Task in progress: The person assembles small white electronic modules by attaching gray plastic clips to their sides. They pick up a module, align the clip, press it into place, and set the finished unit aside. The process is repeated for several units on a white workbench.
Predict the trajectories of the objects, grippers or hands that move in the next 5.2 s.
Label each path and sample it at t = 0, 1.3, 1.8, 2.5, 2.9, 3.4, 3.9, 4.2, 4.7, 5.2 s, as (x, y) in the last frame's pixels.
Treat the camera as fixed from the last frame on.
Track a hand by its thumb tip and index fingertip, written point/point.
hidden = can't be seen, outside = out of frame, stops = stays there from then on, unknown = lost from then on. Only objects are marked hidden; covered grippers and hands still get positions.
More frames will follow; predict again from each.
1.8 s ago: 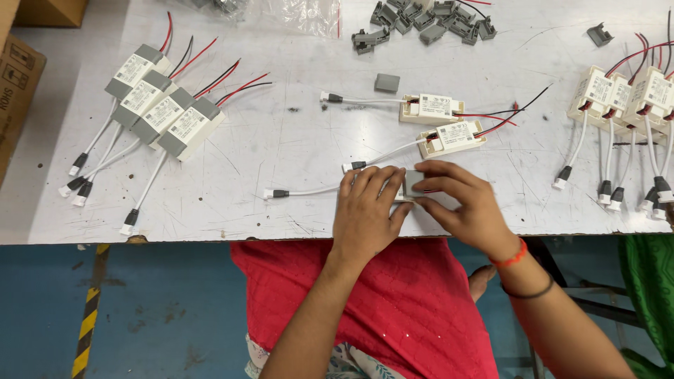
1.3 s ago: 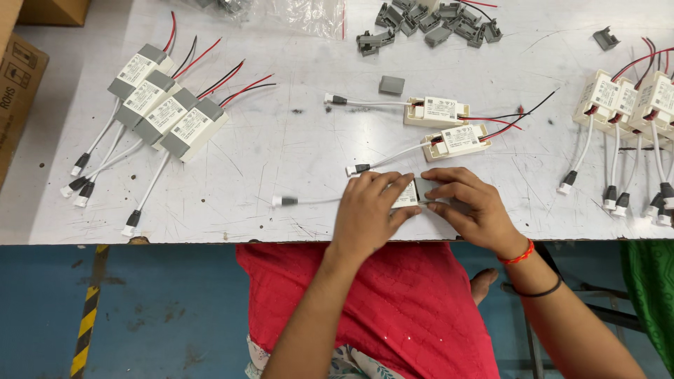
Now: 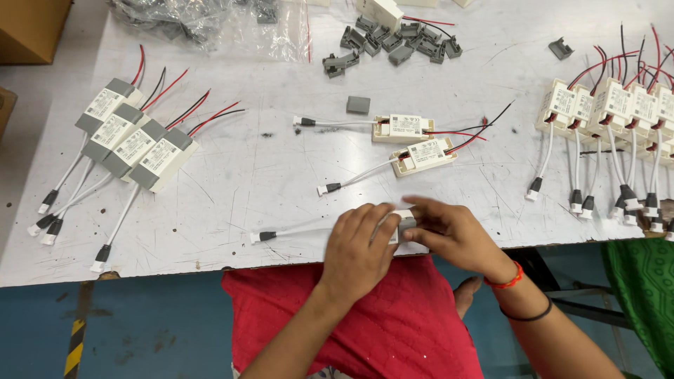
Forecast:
white module with wires: (388, 226) (212, 191) (185, 170) stops
white module with wires: (423, 156) (423, 156) (423, 156) (400, 202) (396, 202) (401, 195) (398, 189) (400, 189) (401, 194) (402, 195)
gray plastic clip: (408, 223) (232, 181) (204, 151) stops
gray plastic clip: (358, 104) (358, 104) (377, 84) (421, 197) (456, 186) (435, 206) (434, 205) (433, 200) (424, 186) (424, 188)
left hand: (397, 240)/(396, 210) (211, 165)/(206, 168) (366, 182)/(363, 162) (409, 220)/(401, 181) (405, 221)/(393, 186) (406, 211)/(393, 179) (404, 206)/(393, 173) (404, 205)/(392, 173) (403, 211)/(392, 178) (403, 212)/(392, 178)
right hand: (411, 235)/(403, 199) (418, 127)/(415, 111) (377, 104)/(373, 77) (438, 214)/(417, 202) (450, 199)/(456, 176) (435, 204)/(446, 195) (444, 219)/(432, 195) (447, 209)/(438, 178) (434, 205)/(426, 174) (430, 209)/(427, 177)

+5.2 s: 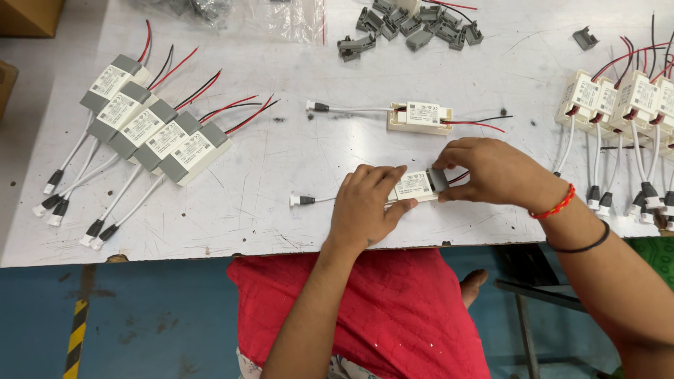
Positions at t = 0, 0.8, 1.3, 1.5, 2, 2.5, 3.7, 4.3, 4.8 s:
white module with wires: (415, 185) (418, 198) (415, 199) (417, 203) (424, 212) (417, 216) (406, 212) (409, 225) (407, 214)
gray plastic clip: (438, 179) (436, 188) (431, 190) (432, 194) (430, 206) (428, 219) (420, 202) hidden hidden
left hand: (413, 202)/(403, 168) (435, 211)/(429, 182) (435, 214)/(420, 178) (434, 218)/(424, 186) (437, 222)/(428, 197) (423, 237)/(420, 203) (407, 202)/(402, 192) (427, 236)/(409, 217) (426, 224)/(407, 205)
right hand: (441, 200)/(438, 168) (430, 208)/(441, 183) (432, 216)/(431, 183) (431, 219)/(433, 189) (432, 224)/(435, 201) (432, 230)/(430, 200) (417, 226)/(417, 195) (410, 245)/(427, 220) (409, 230)/(427, 210)

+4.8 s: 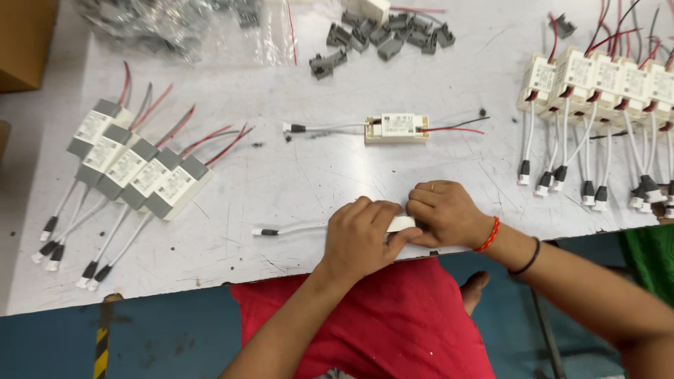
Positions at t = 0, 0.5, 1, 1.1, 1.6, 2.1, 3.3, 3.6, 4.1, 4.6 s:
white module with wires: (394, 224) (240, 208) (191, 166) (191, 166) (191, 166) (197, 159) (347, 155) (346, 159) (349, 164) (352, 161)
white module with wires: (396, 128) (396, 128) (396, 128) (396, 128) (401, 190) (390, 194) stops
gray plastic clip: hidden (432, 43) (441, 76) (433, 80) (449, 114) (468, 115) (342, 160) (339, 164) stops
left hand: (417, 231)/(396, 213) (249, 211)/(246, 185) (306, 157)/(301, 127) (374, 150)/(369, 112) (395, 203)/(392, 178) (229, 168)/(206, 147) (329, 173)/(321, 151) (331, 177)/(322, 146) (348, 183)/(328, 149) (350, 181)/(317, 136)
right hand: (402, 237)/(418, 216) (423, 60)/(426, 43) (435, 91)/(455, 87) (430, 90)/(450, 70) (448, 116)/(451, 95) (464, 128)/(467, 107) (343, 150)/(334, 145) (345, 153)/(339, 149) (348, 167)/(338, 159) (352, 181)/(333, 162)

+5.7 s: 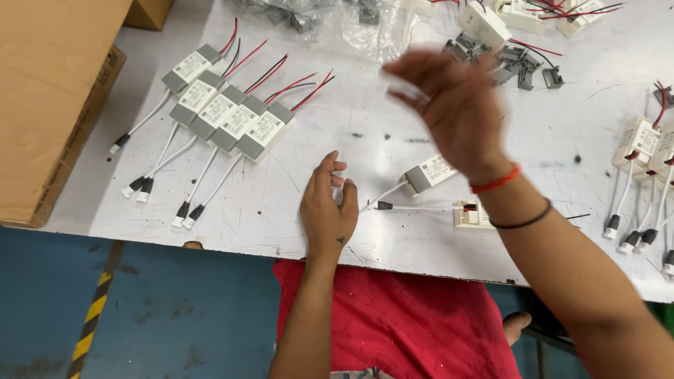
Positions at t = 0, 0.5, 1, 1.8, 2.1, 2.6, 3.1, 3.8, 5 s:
white module with wires: (265, 131) (265, 131) (265, 131) (265, 131) (265, 131) (265, 131) (265, 131) (265, 131) (275, 143)
white module with wires: (433, 172) (433, 172) (434, 167) (435, 191) (431, 180) (421, 171) (413, 164) (398, 153) (279, 174)
bunch of white modules with gray ends: (218, 112) (218, 112) (218, 112) (218, 112) (218, 112) (218, 112) (218, 112) (218, 112) (248, 125)
gray plastic clip: (281, 112) (281, 112) (281, 112) (281, 112) (281, 112) (281, 112) (281, 112) (281, 112) (295, 133)
left hand: (348, 185)/(335, 153) (351, 183)/(343, 155) (360, 172)/(352, 160) (414, 205)/(406, 186) (416, 200)/(405, 156) (408, 185)/(397, 164) (394, 181)/(369, 171) (381, 174)/(354, 160) (220, 167)/(208, 150)
right hand: (485, 69)/(414, 77) (469, 62)/(441, 112) (423, 171)/(415, 134) (427, 205)/(419, 183) (412, 162)/(404, 159) (401, 149)/(412, 158) (360, 151)/(384, 167) (342, 139)/(361, 156) (361, 205)/(373, 213)

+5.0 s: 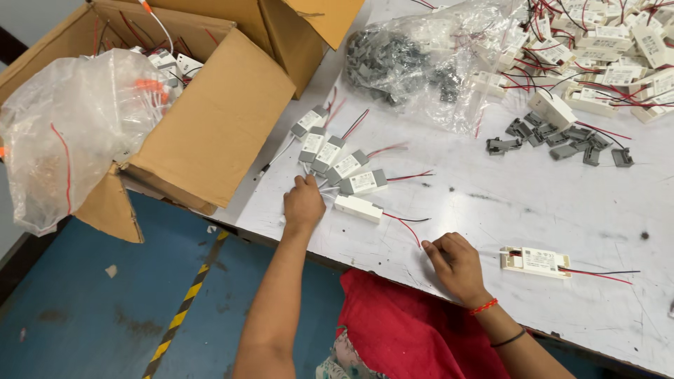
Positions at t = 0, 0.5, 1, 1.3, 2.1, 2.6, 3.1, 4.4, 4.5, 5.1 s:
white module with gray ends: (310, 122) (310, 122) (310, 122) (310, 122) (324, 47) hidden hidden hidden hidden hidden
bunch of white modules with gray ends: (345, 167) (375, 111) outside hidden hidden hidden hidden hidden hidden hidden
left hand: (315, 196)/(308, 182) (346, 64)/(356, 67) outside outside (313, 83)/(308, 58) (379, 188)/(379, 174) (399, 300)/(400, 283) (405, 238)/(396, 202) (409, 238)/(398, 201) (412, 257)/(397, 219)
right hand: (426, 245)/(436, 255) (426, 249)/(436, 258) (421, 276)/(436, 286) (422, 297)/(441, 303) (426, 264)/(439, 270) (418, 251)/(431, 258) (521, 311)/(531, 311) (569, 291)/(585, 289) (573, 291)/(589, 289) (581, 316)/(586, 311)

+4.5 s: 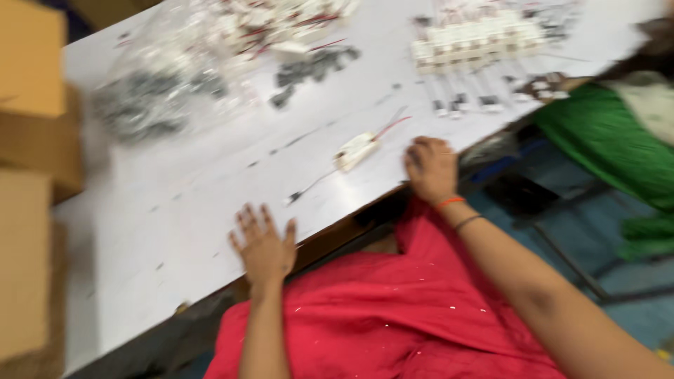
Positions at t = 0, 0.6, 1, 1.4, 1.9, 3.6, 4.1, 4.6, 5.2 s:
white module with wires: (357, 151) (357, 151) (357, 151) (357, 151) (357, 151) hidden hidden (353, 191) (367, 158)
gray plastic clip: hidden hidden hidden hidden hidden hidden (368, 153) (372, 168) (412, 161)
left hand: (291, 222)/(259, 204) (301, 232)/(267, 217) (285, 247)/(258, 232) (255, 266)/(232, 259) (291, 258)/(257, 251) unknown
right hand: (406, 157)/(411, 148) (421, 167)/(420, 162) (409, 182)/(411, 172) (396, 256)/(399, 249) (402, 256)/(394, 249) (326, 129)/(332, 125) (364, 161)/(368, 152) (366, 184)/(366, 177) (419, 174)/(414, 163)

